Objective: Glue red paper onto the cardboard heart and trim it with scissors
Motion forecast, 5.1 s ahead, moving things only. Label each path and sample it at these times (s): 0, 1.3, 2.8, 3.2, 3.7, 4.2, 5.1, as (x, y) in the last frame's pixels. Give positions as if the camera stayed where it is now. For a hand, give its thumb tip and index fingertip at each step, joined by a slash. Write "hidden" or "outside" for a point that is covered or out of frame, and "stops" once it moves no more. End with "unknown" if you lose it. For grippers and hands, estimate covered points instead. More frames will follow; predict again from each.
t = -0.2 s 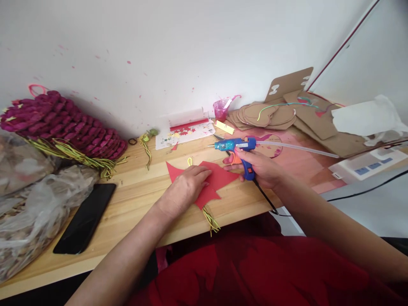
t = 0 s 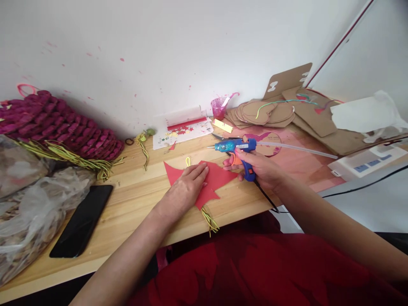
blue hot glue gun: (241, 148) (238, 149) (214, 151) (214, 151) (216, 151) (219, 152) (222, 156)
red paper on cardboard heart with yellow cord: (201, 181) (199, 183) (191, 182) stops
left hand: (207, 181)/(211, 169) (204, 172)/(215, 163) (190, 171)/(198, 169) stops
right hand: (233, 149)/(231, 153) (230, 152)/(223, 154) (210, 158)/(220, 165) (210, 159)/(220, 165) (213, 158)/(218, 163) (215, 159)/(223, 165) (219, 163)/(225, 165)

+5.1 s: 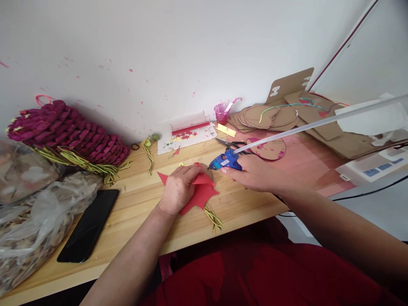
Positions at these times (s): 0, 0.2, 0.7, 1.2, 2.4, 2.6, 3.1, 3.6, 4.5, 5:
blue hot glue gun: (226, 161) (227, 162) (231, 166) (233, 172) (256, 159) (246, 156) (230, 155) (235, 154) stops
left hand: (191, 177)/(204, 173) (192, 176)/(204, 172) (192, 177)/(203, 175) (189, 178)/(200, 176) (197, 180)/(211, 169) (199, 180)/(212, 169) (199, 179)/(209, 168) (199, 180)/(211, 168) (196, 177)/(211, 168) (209, 178)/(206, 159)
right hand: (223, 167)/(229, 169) (225, 169)/(234, 175) (228, 174)/(239, 180) (231, 181)/(240, 185) (250, 160)/(247, 175) (238, 157)/(235, 167) (222, 156)/(220, 158) (228, 154)/(227, 157) stops

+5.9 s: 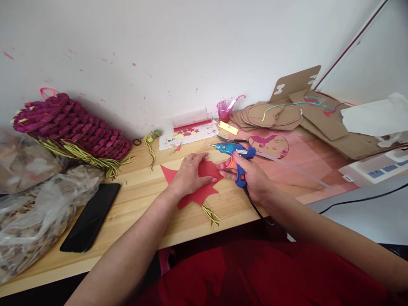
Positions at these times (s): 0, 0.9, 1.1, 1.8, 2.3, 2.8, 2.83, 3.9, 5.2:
blue hot glue gun: (239, 152) (238, 153) (240, 153) (238, 163) (222, 185) (224, 196) (227, 195) (204, 167) (195, 166)
red paper on cardboard heart with yellow cord: (197, 180) (198, 180) (199, 181) (190, 185) (185, 194) (182, 199) (182, 200) (183, 194) (181, 193)
left hand: (214, 177)/(208, 154) (196, 159)/(201, 152) (191, 170)/(195, 162) (167, 193)/(171, 181) (169, 188)/(161, 174) (177, 175)/(182, 175) (178, 174)/(184, 175) (174, 197)/(181, 193) (177, 200)/(181, 196)
right hand: (232, 152)/(230, 157) (231, 152)/(228, 157) (234, 152)/(230, 159) (232, 165)/(225, 168) (219, 188)/(213, 197) (225, 202)/(220, 217) (227, 203)/(222, 217) (200, 175)/(206, 182) (192, 175)/(206, 184)

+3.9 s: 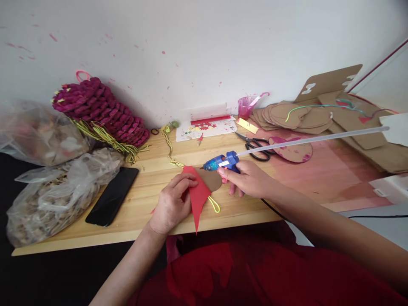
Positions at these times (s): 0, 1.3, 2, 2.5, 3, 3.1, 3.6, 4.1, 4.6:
blue hot glue gun: (223, 162) (214, 161) (217, 163) (215, 159) (217, 161) (219, 162) (225, 172) (233, 180) (239, 186)
right hand: (218, 170)/(223, 177) (210, 169)/(223, 179) (214, 172)/(228, 184) (210, 167)/(219, 177) (212, 171)/(223, 181) (214, 172)/(224, 183) (221, 179)/(237, 193) (231, 189)/(246, 202) (236, 195)/(256, 207)

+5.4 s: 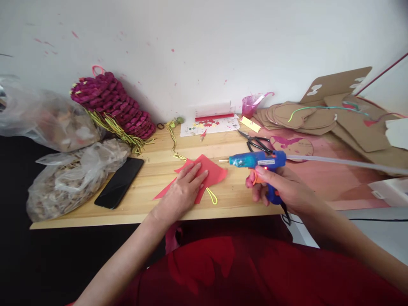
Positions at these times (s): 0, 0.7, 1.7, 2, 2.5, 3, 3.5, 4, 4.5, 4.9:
blue hot glue gun: (263, 162) (249, 159) (248, 160) (249, 160) (250, 160) (254, 163) (253, 160) (252, 158) (248, 153) (231, 159)
left hand: (199, 184)/(208, 172) (201, 190)/(214, 184) (197, 178)/(207, 167) (196, 193)/(211, 179) (197, 197)/(213, 183) (201, 196)/(215, 190) (207, 187)/(213, 178) (208, 184)/(211, 169) (202, 178)/(211, 177) (202, 179)/(211, 175)
right hand: (254, 166)/(253, 181) (241, 160)/(237, 171) (240, 162)/(236, 174) (241, 162)/(236, 173) (242, 162)/(236, 173) (245, 164)/(242, 175) (244, 160)/(240, 168) (245, 159)/(242, 170) (240, 156)/(236, 169) (227, 166)/(236, 178)

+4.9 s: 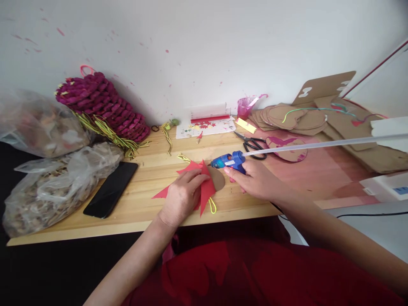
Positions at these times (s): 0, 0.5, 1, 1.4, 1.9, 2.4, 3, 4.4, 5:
blue hot glue gun: (229, 162) (227, 161) (231, 164) (235, 169) (240, 178) (244, 187) (257, 160) (252, 162) (251, 162)
left hand: (199, 182)/(208, 177) (197, 182)/(207, 177) (198, 181)/(207, 178) (199, 181)/(206, 179) (200, 181)/(206, 178) (200, 184)/(209, 174) (207, 184)/(212, 171) (211, 190)/(216, 175) (215, 191)/(216, 174)
right hand: (225, 168)/(235, 180) (223, 168)/(236, 178) (228, 172)/(240, 181) (232, 178)/(247, 187) (237, 187)/(257, 198) (241, 196)/(264, 210) (248, 163)/(245, 174) (244, 164)/(240, 175) (243, 165)/(239, 176)

